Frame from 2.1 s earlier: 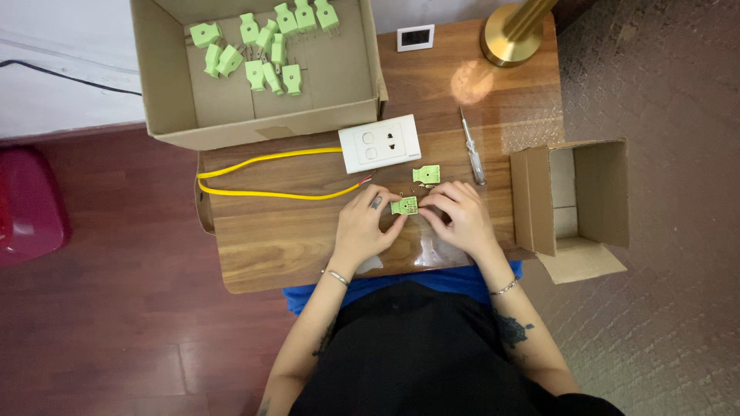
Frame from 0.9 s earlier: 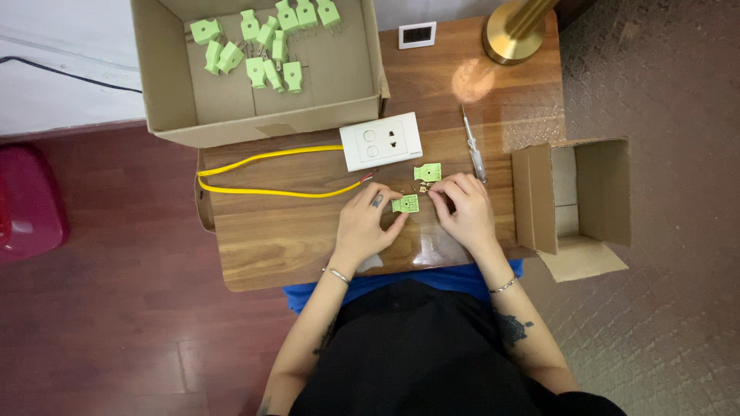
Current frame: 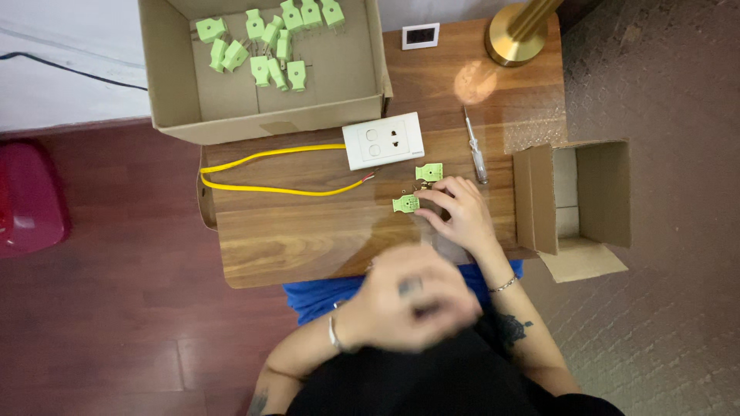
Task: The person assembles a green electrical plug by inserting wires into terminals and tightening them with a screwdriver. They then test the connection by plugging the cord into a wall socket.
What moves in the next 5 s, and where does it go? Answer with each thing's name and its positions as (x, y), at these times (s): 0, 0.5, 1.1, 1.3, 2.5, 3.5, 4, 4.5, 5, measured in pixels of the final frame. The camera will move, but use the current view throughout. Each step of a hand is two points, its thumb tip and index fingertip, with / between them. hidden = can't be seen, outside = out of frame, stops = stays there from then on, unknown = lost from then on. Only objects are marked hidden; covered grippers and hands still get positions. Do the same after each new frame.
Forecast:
left hand: (470, 311)/(472, 308) outside outside outside (366, 196)/(371, 186) (352, 194)/(355, 183) (360, 202)/(366, 197) (384, 211)/(390, 208) (388, 205)/(391, 202)

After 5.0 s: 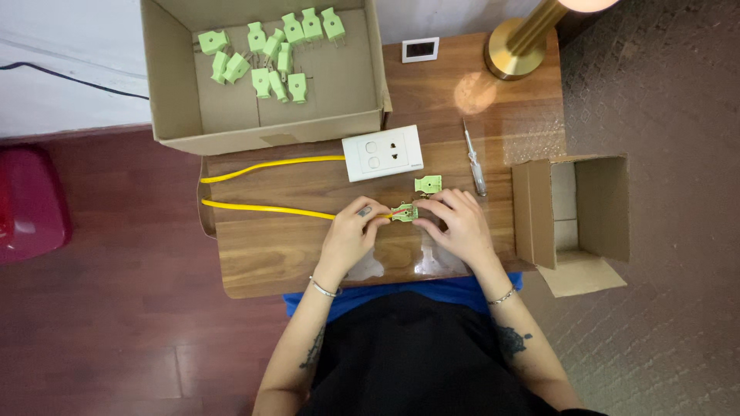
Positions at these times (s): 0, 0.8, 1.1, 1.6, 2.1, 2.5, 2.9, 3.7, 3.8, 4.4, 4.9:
right hand: (414, 220)/(416, 204) (414, 220)/(415, 204) (413, 219)/(416, 204) (414, 219)/(415, 204) (413, 218)/(415, 203) (414, 219)/(415, 201) (432, 203)/(429, 200) (432, 202)/(432, 201) (434, 202)/(433, 202) (423, 211)/(424, 213) (420, 213)/(421, 212)

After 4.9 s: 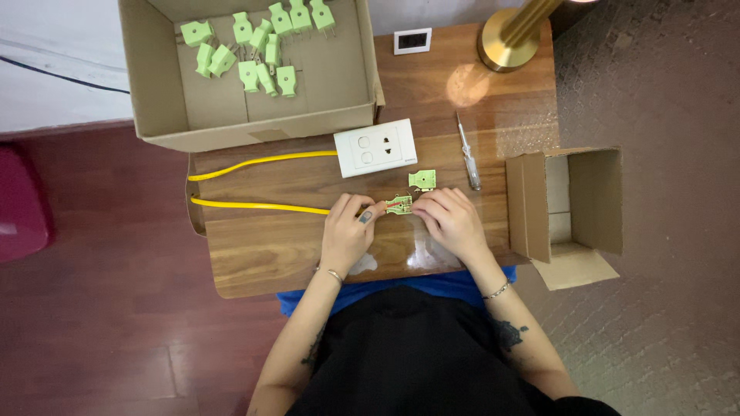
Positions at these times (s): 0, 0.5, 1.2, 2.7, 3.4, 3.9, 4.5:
right hand: (414, 208)/(415, 208) (420, 208)/(414, 212) (430, 198)/(423, 194) (427, 198)/(427, 198) (418, 200)/(417, 202) (426, 201)/(416, 204) (409, 205)/(409, 203)

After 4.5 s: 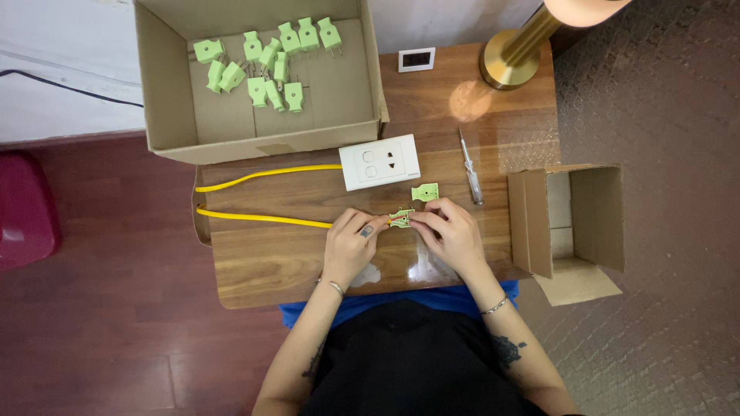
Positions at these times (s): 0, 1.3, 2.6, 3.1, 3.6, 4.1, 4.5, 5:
green plug cover: (425, 192) (425, 192) (427, 192) (407, 218) (403, 219) stops
left hand: (384, 220)/(389, 220) (384, 220)/(386, 220) (385, 221)/(385, 221) (385, 222)/(385, 222) (385, 221)/(386, 221) (384, 220)/(387, 220) (386, 225)/(385, 223) (401, 230)/(400, 218)
right hand: (412, 219)/(412, 217) (433, 204)/(425, 192) (430, 205)/(433, 183) (410, 228)/(410, 207) (406, 230)/(404, 209) (406, 229)/(403, 209) (406, 231)/(404, 214) (407, 231)/(405, 222)

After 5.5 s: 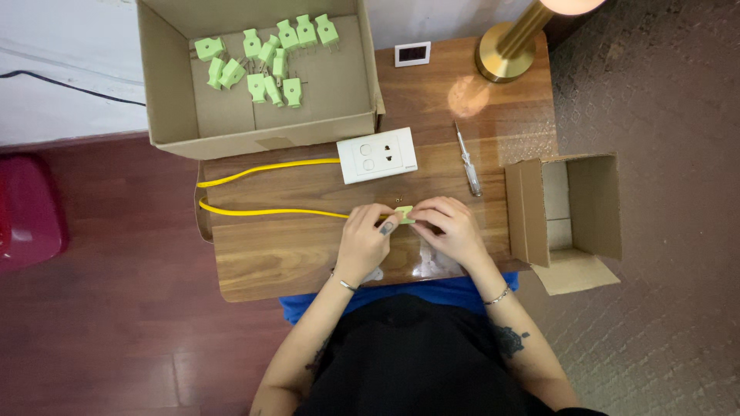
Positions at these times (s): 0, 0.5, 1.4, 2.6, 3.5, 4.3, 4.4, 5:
left hand: (396, 220)/(399, 220) (391, 219)/(395, 225) (379, 207)/(395, 205) (383, 201)/(382, 199) stops

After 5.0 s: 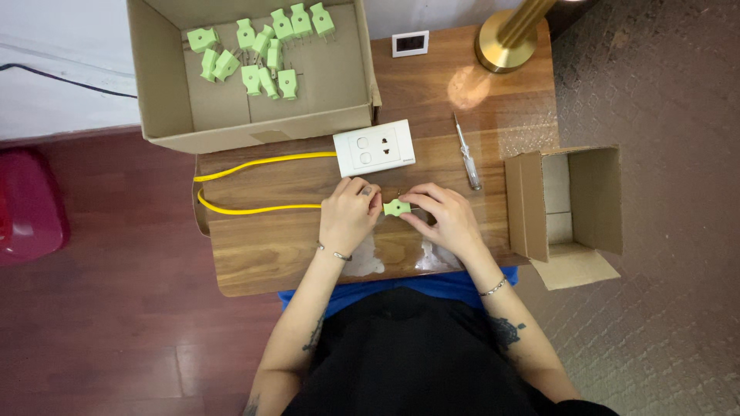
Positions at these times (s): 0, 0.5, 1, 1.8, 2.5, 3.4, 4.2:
left hand: (376, 196)/(376, 193) (386, 209)/(389, 206) (395, 212)/(397, 208) (395, 212)/(397, 209) (396, 212)/(396, 209) (394, 219)/(392, 214) (396, 213)/(396, 205)

